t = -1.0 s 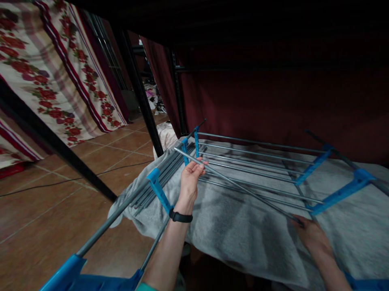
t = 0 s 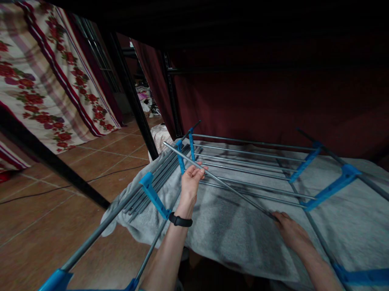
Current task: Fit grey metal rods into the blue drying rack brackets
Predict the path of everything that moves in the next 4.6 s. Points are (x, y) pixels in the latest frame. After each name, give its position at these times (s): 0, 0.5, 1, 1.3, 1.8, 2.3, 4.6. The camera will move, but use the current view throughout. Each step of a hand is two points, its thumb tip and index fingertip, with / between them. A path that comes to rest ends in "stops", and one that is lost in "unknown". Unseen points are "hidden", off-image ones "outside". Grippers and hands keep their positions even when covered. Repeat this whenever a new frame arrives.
grey metal rod: (213, 176) (210, 174) (208, 174) (206, 171) (206, 170) (206, 169) (236, 189)
left hand: (206, 170)/(202, 164) (208, 172)/(204, 164) (209, 172)/(205, 166) (213, 174)/(208, 167) (214, 174)/(210, 167) (216, 174)/(213, 169) (190, 173)/(191, 174)
right hand: (278, 223)/(271, 216) (274, 220)/(266, 214) (267, 221)/(263, 216) (265, 219)/(260, 212) (262, 219)/(258, 215) (259, 220)/(252, 215) unknown

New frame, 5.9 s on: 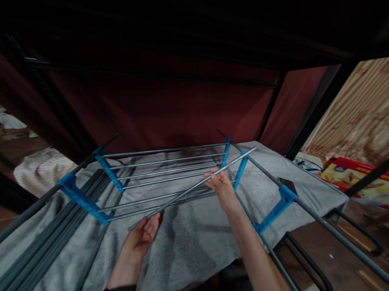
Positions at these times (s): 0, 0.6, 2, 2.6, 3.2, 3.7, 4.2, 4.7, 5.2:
grey metal rod: (199, 184) (214, 179) (217, 171) (217, 171) (217, 172) (213, 178) (217, 179) (198, 187) (186, 195)
left hand: (149, 222)/(153, 214) (164, 219)/(162, 210) (173, 225)/(176, 218) (165, 223)/(173, 217) (154, 227)/(160, 224) (146, 227)/(144, 224) (144, 224)/(138, 219) (117, 225)/(115, 226) (107, 231)/(111, 223)
right hand: (213, 175)/(213, 172) (220, 171)/(220, 171) (214, 172)/(215, 169) (211, 173)/(213, 170) (215, 172)/(215, 168) (231, 164)/(230, 164) (242, 162)/(237, 163) (235, 166)/(232, 165) (230, 172)/(226, 174)

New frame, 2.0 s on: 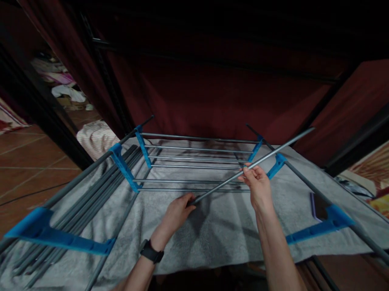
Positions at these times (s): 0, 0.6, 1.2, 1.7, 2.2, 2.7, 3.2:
grey metal rod: (248, 168) (248, 168) (246, 169) (241, 175) (246, 176) (224, 179) (210, 185)
left hand: (193, 208)/(196, 202) (187, 204)/(194, 201) (175, 205)/(180, 203) (169, 203)/(167, 200) (169, 200)/(164, 195) (146, 194)/(145, 194) (139, 197)/(143, 192)
right hand: (246, 169)/(246, 165) (243, 169)/(244, 166) (248, 168)/(246, 165) (269, 164)/(265, 163) (284, 164)/(274, 164) (274, 167)/(268, 166) (262, 172)/(256, 173)

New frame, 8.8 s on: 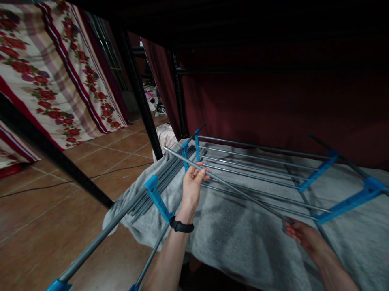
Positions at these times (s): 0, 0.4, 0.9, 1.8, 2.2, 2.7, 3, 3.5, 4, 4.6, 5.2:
grey metal rod: (218, 179) (216, 178) (213, 176) (210, 169) (213, 169) (234, 182) (239, 184) (244, 190) (259, 194) (282, 195) (284, 194)
left hand: (206, 170)/(202, 164) (207, 171)/(203, 163) (212, 173)/(209, 165) (217, 172)/(212, 167) (217, 170)/(217, 166) (230, 176)/(229, 173) (231, 179)/(228, 178) (218, 187)/(219, 184) (223, 192)/(224, 189) (239, 192)/(237, 193) (240, 204)/(244, 202)
right hand: (290, 226)/(289, 220) (282, 225)/(278, 223) (274, 228)/(269, 222) (243, 241)/(246, 245) (259, 230)/(252, 224) (310, 224)/(306, 219) (328, 219)/(331, 215) (335, 209)/(335, 207) (301, 199)/(294, 193) (314, 195)/(308, 194) (310, 193)/(307, 189)

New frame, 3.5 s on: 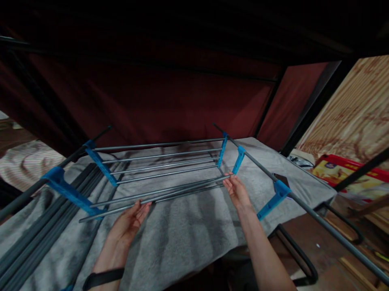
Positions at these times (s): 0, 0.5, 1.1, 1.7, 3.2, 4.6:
grey metal rod: (170, 195) (184, 191) (198, 185) (201, 182) (196, 185) (193, 188)
left hand: (141, 206)/(142, 202) (150, 208)/(151, 204) (161, 201)/(162, 203) (169, 212)/(175, 206) (161, 217)/(158, 217) (152, 219)/(149, 221)
right hand: (231, 177)/(231, 175) (209, 181)/(206, 177) (216, 174)/(214, 174) (213, 174)/(213, 171) (216, 169)/(216, 167) (216, 172)/(215, 174)

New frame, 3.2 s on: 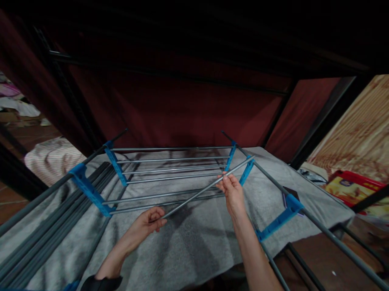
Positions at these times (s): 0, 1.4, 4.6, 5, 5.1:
grey metal rod: (204, 191) (200, 194) (166, 203) (164, 204) (175, 197)
left hand: (169, 220)/(165, 220) (159, 221)/(155, 224) (88, 198)/(99, 190) (82, 199)/(89, 195) (97, 196)/(101, 187)

